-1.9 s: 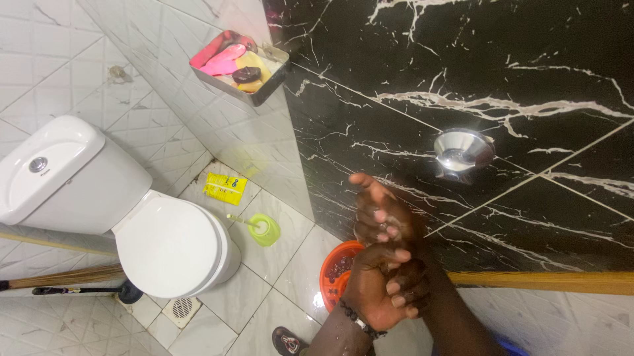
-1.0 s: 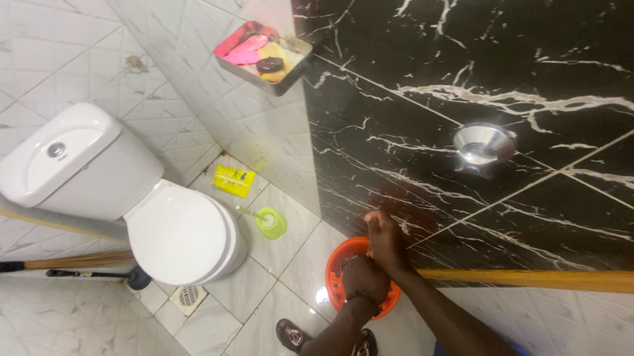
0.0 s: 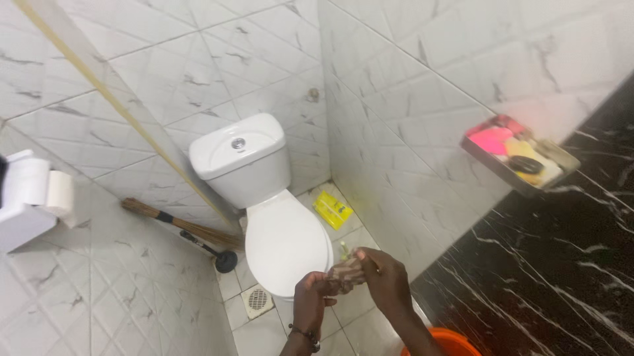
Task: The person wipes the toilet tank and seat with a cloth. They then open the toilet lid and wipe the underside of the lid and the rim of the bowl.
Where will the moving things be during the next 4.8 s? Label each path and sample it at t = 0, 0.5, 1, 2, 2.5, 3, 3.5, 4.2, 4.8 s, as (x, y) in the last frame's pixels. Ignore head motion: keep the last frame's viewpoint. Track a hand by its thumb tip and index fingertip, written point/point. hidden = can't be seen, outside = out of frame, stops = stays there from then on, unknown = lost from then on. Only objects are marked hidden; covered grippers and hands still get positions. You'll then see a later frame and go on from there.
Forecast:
brown zigzag-patterned cloth: (344, 276) (265, 265) (251, 187) (234, 138) (226, 142) (214, 135) (238, 129) (262, 114) (235, 141)
left hand: (329, 279)/(333, 280) (225, 271)/(231, 275) (208, 202)/(210, 197) (219, 148)/(211, 136) (209, 149)/(196, 153) (214, 149)/(195, 151) (220, 144)/(204, 138) (216, 147)/(202, 137) (217, 149)/(205, 141)
right hand: (362, 252)/(358, 249) (294, 223)/(297, 238) (281, 156)/(286, 166) (234, 146)/(242, 134) (230, 152)/(233, 134) (217, 141)/(216, 134) (226, 133)/(224, 123) (256, 116)/(269, 113) (223, 150)/(219, 137)

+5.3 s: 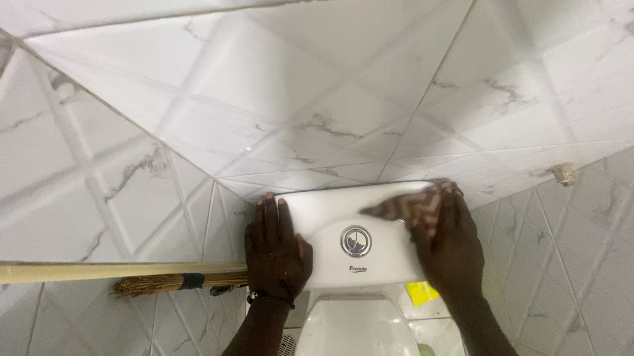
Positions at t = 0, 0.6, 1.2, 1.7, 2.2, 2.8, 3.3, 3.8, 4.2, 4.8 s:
brown zigzag-patterned cloth: (416, 210) (458, 228) (359, 245) (354, 270) (393, 244) (368, 274) (360, 258) (363, 272) (357, 251) (356, 249)
right hand: (415, 219)/(441, 193) (449, 249)/(457, 247) (320, 259)/(340, 222) (322, 289)/(320, 258) (378, 263)/(396, 236) (358, 294)/(357, 264) (343, 276)/(361, 235) (355, 288)/(361, 255) (331, 270)/(344, 236) (313, 264)/(335, 229)

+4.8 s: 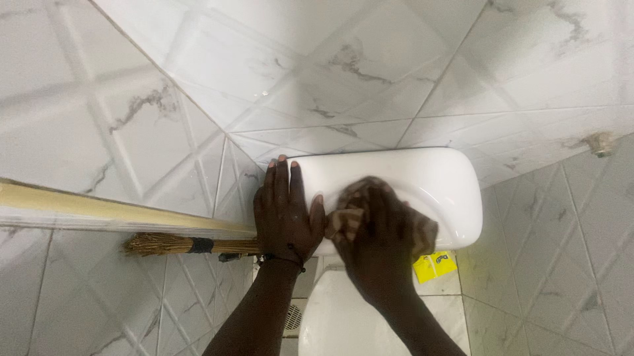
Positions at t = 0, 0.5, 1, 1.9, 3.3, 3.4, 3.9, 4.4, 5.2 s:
brown zigzag-patterned cloth: (379, 218) (372, 252) (385, 231) (407, 203) (423, 278) (449, 229) (380, 245) (382, 214) (391, 198)
left hand: (317, 195)/(290, 164) (328, 201)/(294, 165) (328, 198)/(293, 165) (323, 190)/(276, 160) (288, 177)/(262, 202) (279, 172)/(260, 202) (279, 172)/(264, 204) (282, 177)/(264, 206) (284, 175)/(267, 207)
right hand: (334, 232)/(358, 197) (347, 279)/(342, 254) (370, 246)/(393, 207) (384, 205)/(416, 172) (457, 271)/(451, 270) (469, 243)/(466, 236) (351, 253)/(347, 231) (376, 207)/(378, 197) (408, 207)/(430, 197)

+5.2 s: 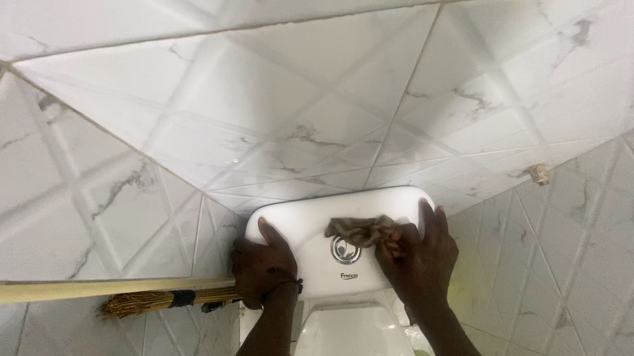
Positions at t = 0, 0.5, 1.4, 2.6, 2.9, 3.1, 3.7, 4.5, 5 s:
brown zigzag-patterned cloth: (367, 232) (435, 218) (428, 202) (413, 306) (433, 314) (412, 299) (377, 310) (358, 311) (403, 289)
left hand: (265, 218)/(252, 248) (267, 217)/(252, 248) (263, 218)/(248, 248) (277, 220)/(246, 237) (276, 221)/(246, 239) (281, 221)/(252, 238) (280, 223)/(250, 239) (279, 222)/(252, 240) (292, 219)/(246, 217)
right hand: (383, 240)/(401, 230) (429, 219)/(430, 215) (407, 219)/(425, 197) (398, 305)/(406, 305) (440, 307)/(445, 294) (423, 301)/(429, 289) (392, 311)/(380, 307) (377, 316)/(371, 291) (371, 287)/(384, 270)

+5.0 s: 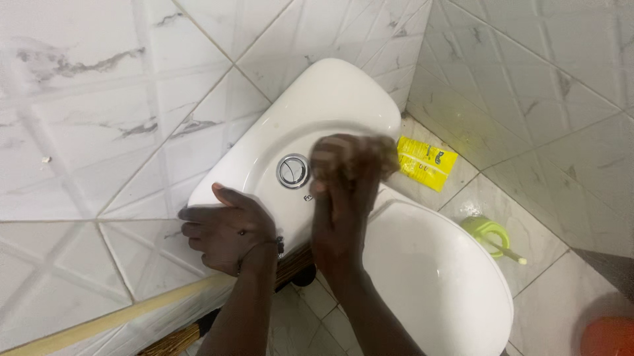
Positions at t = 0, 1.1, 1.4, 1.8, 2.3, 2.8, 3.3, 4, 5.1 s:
brown zigzag-patterned cloth: (352, 158) (355, 201) (338, 234) (371, 189) (367, 194) (369, 185) hidden hidden hidden
left hand: (220, 183)/(179, 213) (331, 197)/(308, 151) (330, 198)/(307, 152) (330, 200)/(305, 153) (326, 198)/(299, 152) (326, 198)/(292, 151) (326, 197)/(293, 149) (324, 195)/(292, 150) (321, 195)/(285, 151)
right hand: (318, 181)/(321, 156) (371, 182)/(348, 187) (344, 216)/(337, 222) (364, 203)/(365, 203) (357, 220)/(351, 219) (351, 207)/(350, 204) (346, 226)/(339, 216) (312, 241)/(307, 232) (379, 196)/(377, 196)

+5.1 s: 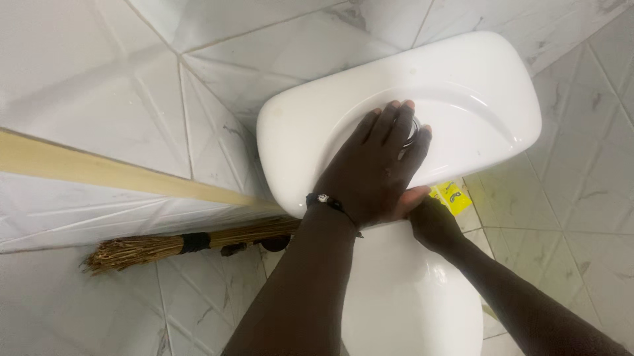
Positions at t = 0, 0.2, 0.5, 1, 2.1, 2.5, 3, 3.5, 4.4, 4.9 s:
brown zigzag-patterned cloth: hidden hidden hidden hidden hidden hidden (347, 247) (392, 237) outside hidden
left hand: (422, 192)/(422, 126) (419, 194)/(419, 127) (421, 194)/(424, 127) (421, 193)/(423, 126) (419, 197)/(422, 131) (421, 197)/(423, 131) (419, 196)/(419, 129) (420, 201)/(422, 133) outside unknown
right hand: (413, 213)/(409, 212) (391, 218)/(387, 217) (313, 244)/(307, 244) (344, 229)/(338, 228) (325, 242)/(320, 239) (334, 245)/(331, 242) (355, 237)/(351, 242) (412, 249)/(406, 236) outside unknown

